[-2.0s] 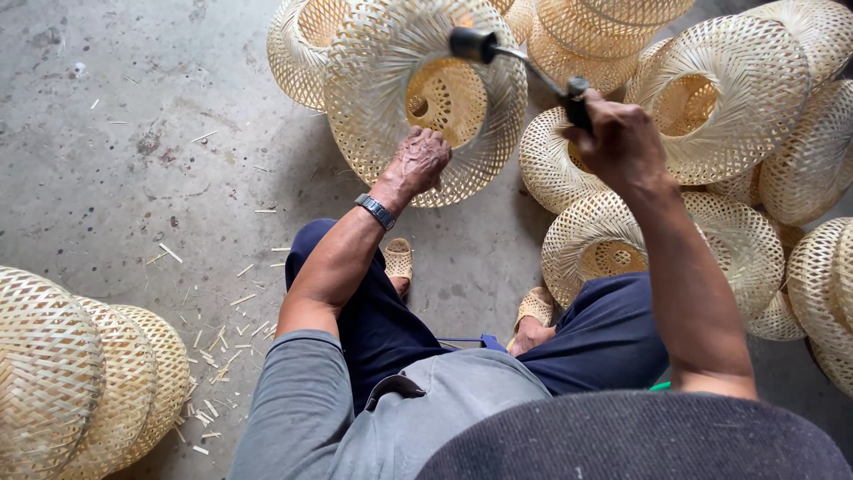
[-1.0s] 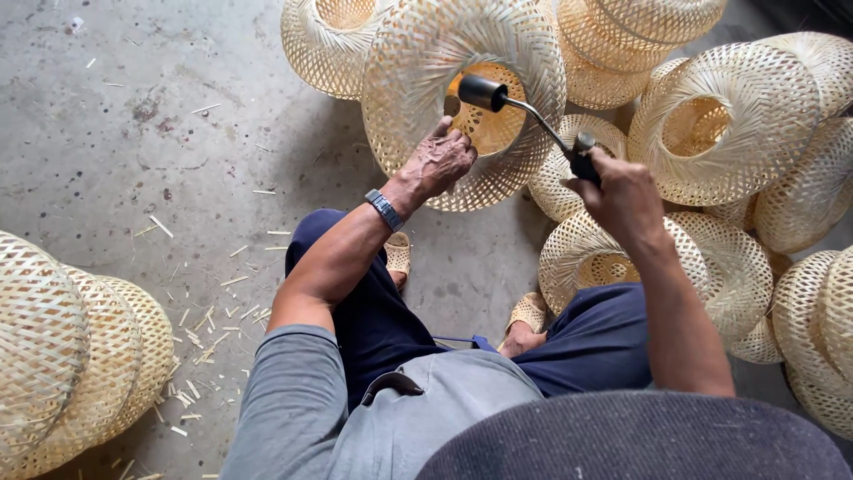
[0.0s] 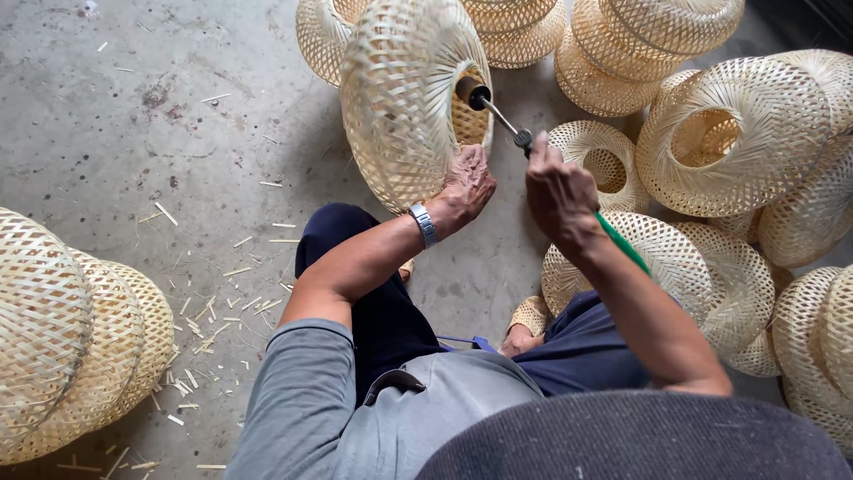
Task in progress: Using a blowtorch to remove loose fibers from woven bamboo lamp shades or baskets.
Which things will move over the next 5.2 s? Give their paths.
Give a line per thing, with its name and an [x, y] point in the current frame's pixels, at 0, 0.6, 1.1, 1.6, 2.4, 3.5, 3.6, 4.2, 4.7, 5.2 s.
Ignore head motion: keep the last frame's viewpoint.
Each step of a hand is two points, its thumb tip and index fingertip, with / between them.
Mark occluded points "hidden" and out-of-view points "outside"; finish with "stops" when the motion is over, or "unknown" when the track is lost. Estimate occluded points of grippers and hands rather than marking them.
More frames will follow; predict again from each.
woven bamboo lamp shade: [416, 101] [452, 100] [454, 100] [457, 100] [503, 92] [501, 94] [503, 93] [546, 101] [553, 121] [548, 128]
gas blowtorch with black nozzle: [501, 117] [510, 107] [524, 110] [521, 130] [535, 138] [553, 113] [530, 129] [541, 151] [550, 148] [546, 160]
left hand: [477, 182]/[473, 170] [460, 181]/[458, 180] [466, 186]/[459, 183] [475, 185]/[467, 184] [489, 183]/[485, 173] [492, 182]/[503, 170] [492, 183]/[503, 172] [489, 190]/[519, 184] [488, 196]/[516, 187] [488, 200]/[512, 191]
right hand: [540, 158]/[549, 134] [532, 138]/[543, 141] [550, 137]/[553, 138] [549, 153]/[557, 149] [555, 172]/[568, 164] [568, 155]/[587, 143] [558, 162]/[575, 153] [576, 189]/[575, 185] [576, 186]/[582, 180] [574, 199]/[582, 185]

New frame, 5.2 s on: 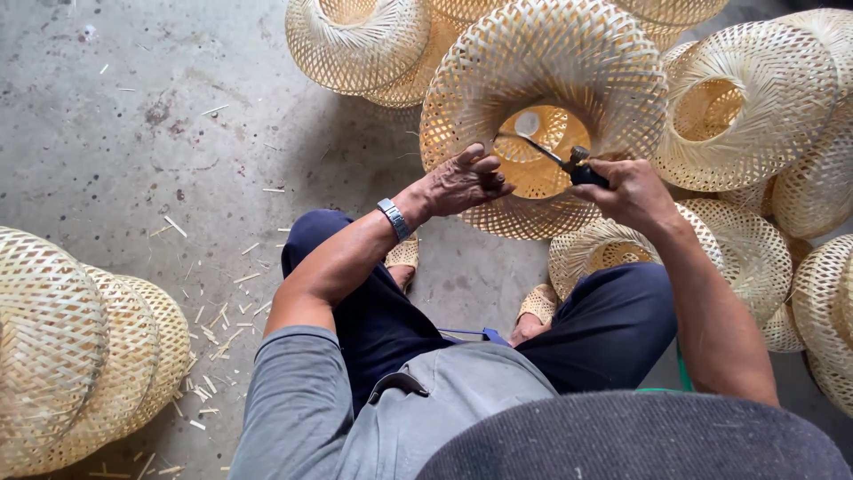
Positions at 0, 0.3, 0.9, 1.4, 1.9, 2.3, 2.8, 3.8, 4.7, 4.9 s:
woven bamboo lamp shade: [544, 117] [530, 132] [504, 149] [473, 162] [458, 128] [526, 109] [519, 106] [498, 109] [433, 126] [434, 139]
gas blowtorch with black nozzle: [544, 151] [557, 136] [539, 135] [543, 141] [536, 152] [542, 182] [553, 140] [532, 169] [697, 152] [614, 177]
left hand: [487, 195]/[511, 185] [489, 210]/[510, 194] [494, 204]/[510, 185] [503, 200]/[515, 184] [491, 208]/[503, 177] [481, 189]/[479, 183] [479, 187]/[480, 178] [479, 188]/[481, 177] [466, 139]/[452, 119] [419, 93]/[431, 105]
right hand: [575, 189]/[584, 174] [573, 182]/[580, 167] [565, 181]/[574, 171] [569, 184]/[584, 159] [573, 171]/[579, 179] [578, 200]/[595, 201] [583, 177]/[599, 170] [561, 194]/[572, 190] [694, 233]/[699, 230] [638, 239]/[655, 217]

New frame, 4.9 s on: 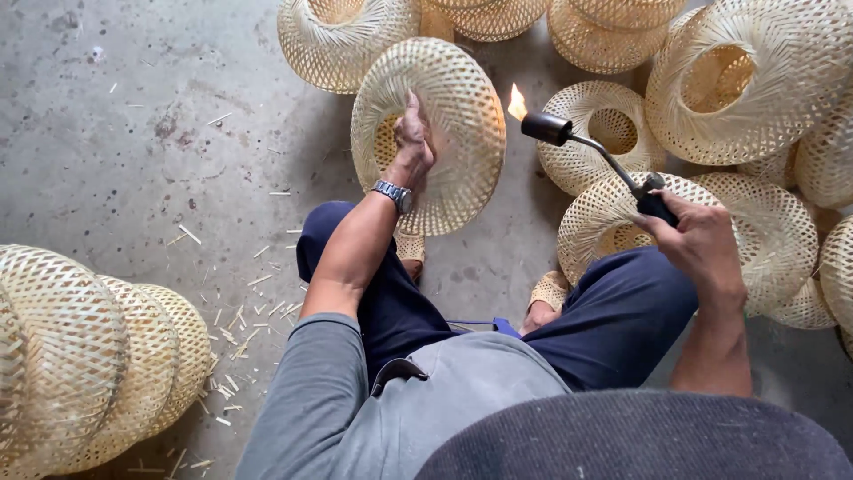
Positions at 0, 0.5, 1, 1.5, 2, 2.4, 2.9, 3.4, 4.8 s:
woven bamboo lamp shade: [429, 136] [364, 127] [338, 103] [345, 108] [352, 110] [351, 116] [358, 111] [374, 115] [387, 123]
gas blowtorch with black nozzle: [608, 157] [560, 138] [545, 115] [525, 136] [534, 128] [534, 134] [532, 134] [531, 131] [538, 127]
left hand: [410, 92]/[424, 102] [336, 81]/[355, 85] [321, 79]/[334, 85] [328, 71]/[329, 74] [314, 76]/[339, 75] [310, 75]/[334, 70] [313, 74]/[335, 59] [327, 75]/[359, 79] [350, 86]/[372, 103]
right hand: [637, 220]/[654, 195] [604, 191]/[621, 176] [587, 156]/[604, 138] [561, 186]/[574, 170] [564, 182]/[581, 168] [563, 182]/[581, 169] [561, 184]/[577, 171] [562, 183]/[581, 172] [569, 178]/[588, 163]

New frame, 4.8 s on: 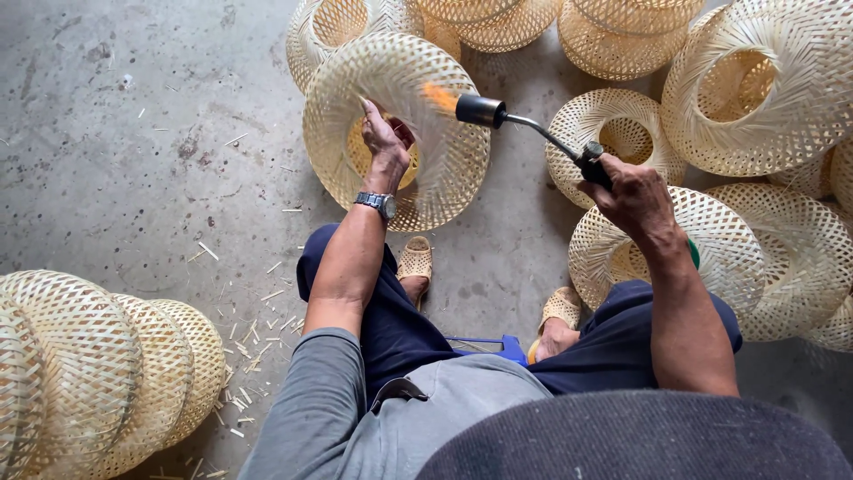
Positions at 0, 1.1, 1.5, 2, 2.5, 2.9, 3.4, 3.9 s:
woven bamboo lamp shade: [396, 131] [412, 138] [406, 130] [421, 115] [432, 111] [451, 109] [456, 125] [434, 121]
gas blowtorch with black nozzle: [544, 132] [542, 91] [561, 68] [590, 51] [566, 25] [501, 46] [647, 67] [615, 90]
left hand: [360, 95]/[381, 111] [401, 104]/[404, 117] [448, 120]/[427, 123] [474, 153]/[456, 137] [472, 176]/[472, 159] [470, 179]/[472, 175] [445, 153]/[451, 108] [388, 101]/[405, 102]
right hand: [576, 182]/[595, 167] [590, 136]/[611, 112] [611, 116]/[632, 89] [641, 104]/[664, 79] [620, 85]/[645, 56] [561, 93]/[582, 62] [706, 136]/[725, 110] [670, 163]/[680, 136]

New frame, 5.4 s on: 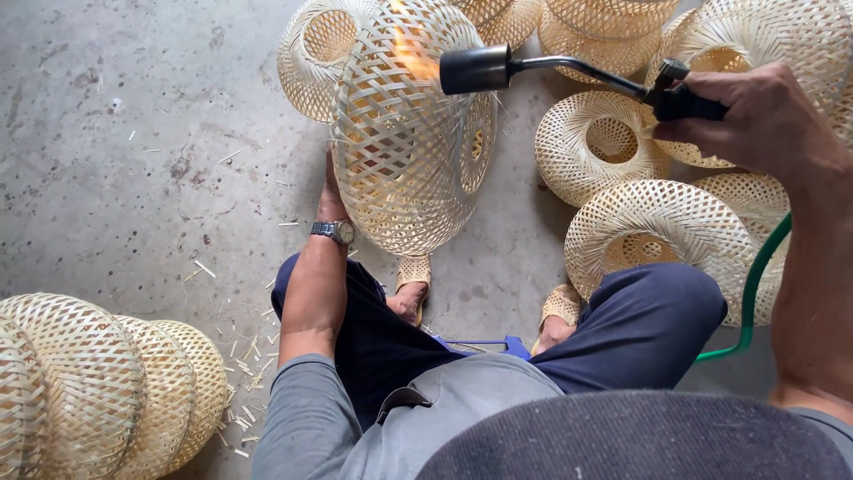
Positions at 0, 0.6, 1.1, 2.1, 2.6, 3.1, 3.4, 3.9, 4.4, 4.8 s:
woven bamboo lamp shade: [414, 123] [394, 124] [371, 105] [409, 124] [405, 124] [395, 118] [375, 109] [337, 84] [324, 80] [328, 83]
gas blowtorch with black nozzle: [589, 69] [637, 41] [652, 16] outside [691, 12] [697, 7] [685, 34] [643, 58] [602, 83] [579, 68]
left hand: [337, 134]/[369, 128] [305, 159]/[339, 149] [291, 148]/[328, 136] [268, 204]/[312, 183] [248, 211]/[295, 186] [241, 216]/[287, 187] [233, 208]/[281, 175] [203, 209]/[253, 169] [190, 226]/[237, 182] [208, 120]/[258, 69]
right hand: [663, 132]/[674, 106] [692, 113]/[707, 87] [708, 91]/[719, 65] [758, 56]/[768, 49] [752, 76]/[765, 67] [763, 77]/[769, 49] [755, 102]/[757, 73] [711, 119]/[728, 84] [668, 143]/[671, 105] [650, 121]/[650, 82]

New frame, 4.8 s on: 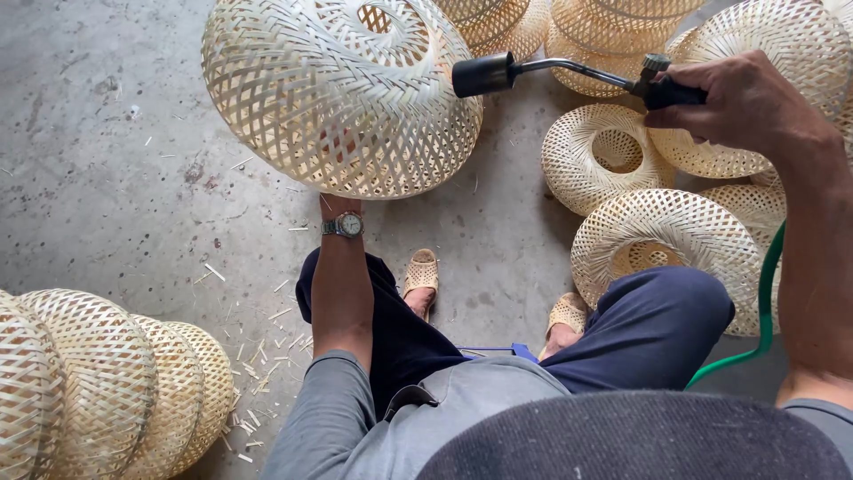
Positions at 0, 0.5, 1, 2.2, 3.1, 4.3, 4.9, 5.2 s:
woven bamboo lamp shade: [343, 83] [320, 74] [337, 79] [368, 81] [336, 84] [331, 76] [356, 84] [336, 75]
gas blowtorch with black nozzle: [586, 71] [574, 122] [570, 72] [585, 27] [581, 105] [545, 110] [543, 128] [548, 135]
left hand: [227, 117]/[275, 69] [272, 124]/[298, 90] [284, 128]/[310, 97] [238, 139]/[266, 100] [232, 132]/[259, 94] [270, 116]/[280, 84] [280, 102]/[316, 85] [279, 105]/[295, 81]
right hand: [656, 122]/[655, 85] [634, 170]/[632, 140] [624, 126]/[631, 99] [649, 93]/[653, 64] [629, 158]/[632, 141] [601, 171]/[607, 153] [595, 183]/[599, 160] [596, 187]/[600, 165]

